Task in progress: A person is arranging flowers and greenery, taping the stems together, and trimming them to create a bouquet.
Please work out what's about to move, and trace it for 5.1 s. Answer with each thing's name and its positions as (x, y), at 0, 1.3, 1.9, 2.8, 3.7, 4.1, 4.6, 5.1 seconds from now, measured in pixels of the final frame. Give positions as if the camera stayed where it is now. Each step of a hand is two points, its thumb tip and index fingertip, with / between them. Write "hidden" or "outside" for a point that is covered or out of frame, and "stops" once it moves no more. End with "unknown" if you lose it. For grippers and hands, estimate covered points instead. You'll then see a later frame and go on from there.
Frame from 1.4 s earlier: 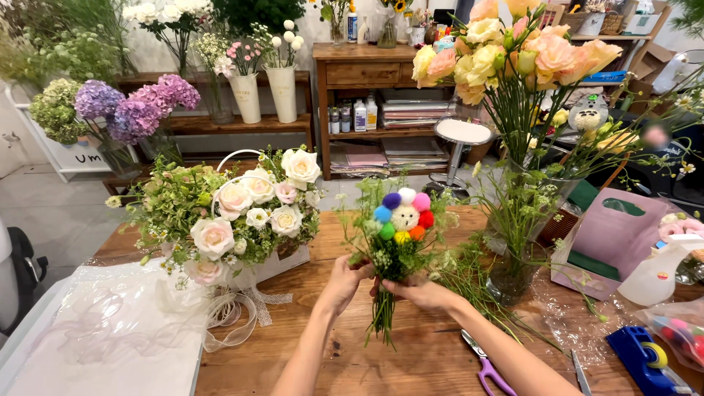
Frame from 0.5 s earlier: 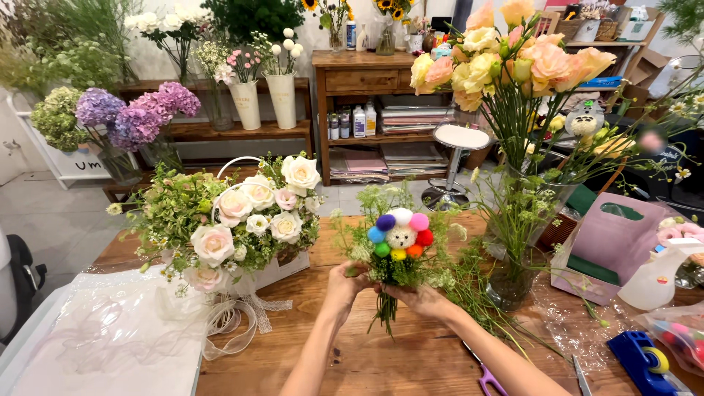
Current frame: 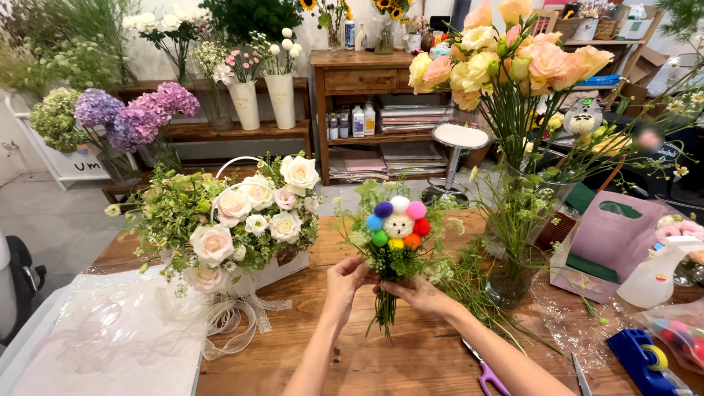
bouquet of greenery with rainbow pom-pom flower: (395, 255) (414, 235) (419, 241) (413, 247) (398, 264) (375, 263) (368, 288) (385, 282)
left hand: (371, 263)/(371, 261) (384, 271)/(381, 266) (391, 279)/(389, 279) (384, 287)/(389, 289) (377, 296)/(371, 264) (384, 286)/(375, 271) (358, 316)/(327, 293) (317, 239)/(318, 232)
right hand: (371, 277)/(378, 297) (384, 250)/(400, 263) (380, 258)/(383, 274) (391, 274)/(382, 266) (374, 287)/(378, 291) (365, 313)/(369, 289) (363, 335)/(366, 320) (375, 324)/(388, 319)

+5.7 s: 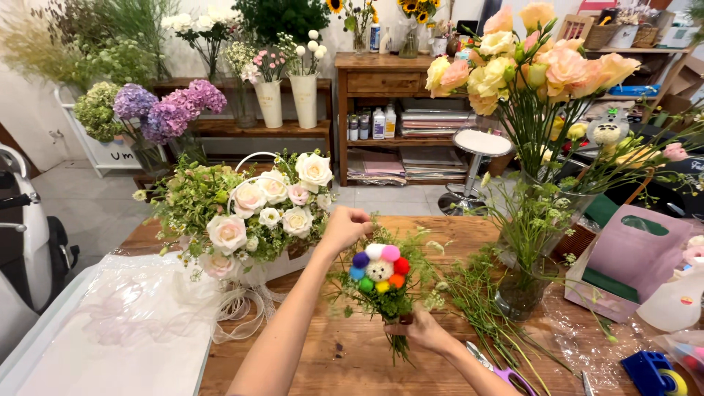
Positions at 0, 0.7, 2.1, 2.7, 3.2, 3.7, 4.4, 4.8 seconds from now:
bouquet of greenery with rainbow pom-pom flower: (386, 290) (398, 277) (409, 262) (411, 265) (424, 252) (420, 261) (415, 265) (413, 264)
left hand: (376, 224)/(377, 227) (378, 228)/(374, 229) (370, 209)/(372, 206) (365, 211)/(340, 231) (374, 222)/(374, 225) (364, 214)/(357, 222) (345, 184)/(356, 195) (356, 202)/(365, 207)
right hand: (384, 328)/(387, 314) (388, 317)/(393, 315) (394, 302)/(411, 294) (394, 302)/(420, 307) (398, 292)/(412, 282) (397, 303)/(397, 294) (398, 303)/(425, 313) (394, 299)/(424, 310)

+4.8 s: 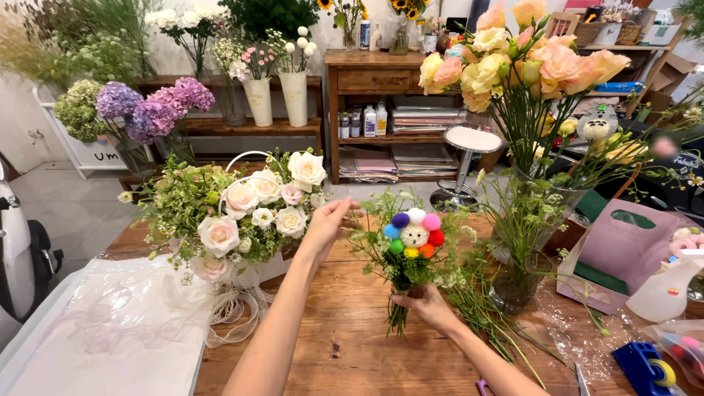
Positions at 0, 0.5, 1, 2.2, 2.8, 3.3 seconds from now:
bouquet of greenery with rainbow pom-pom flower: (408, 263) (404, 263) (408, 266) (404, 268) (395, 293) (391, 316)
left hand: (351, 202)/(360, 208) (390, 204)/(383, 211) (385, 203)/(379, 196) (343, 242)/(344, 234) (352, 294)/(350, 277) (342, 307)/(343, 295)
right hand: (391, 298)/(420, 309) (393, 298)/(415, 300) (396, 302)/(404, 302) (394, 313)/(398, 303) (387, 330)/(394, 322) (383, 344)/(393, 339)

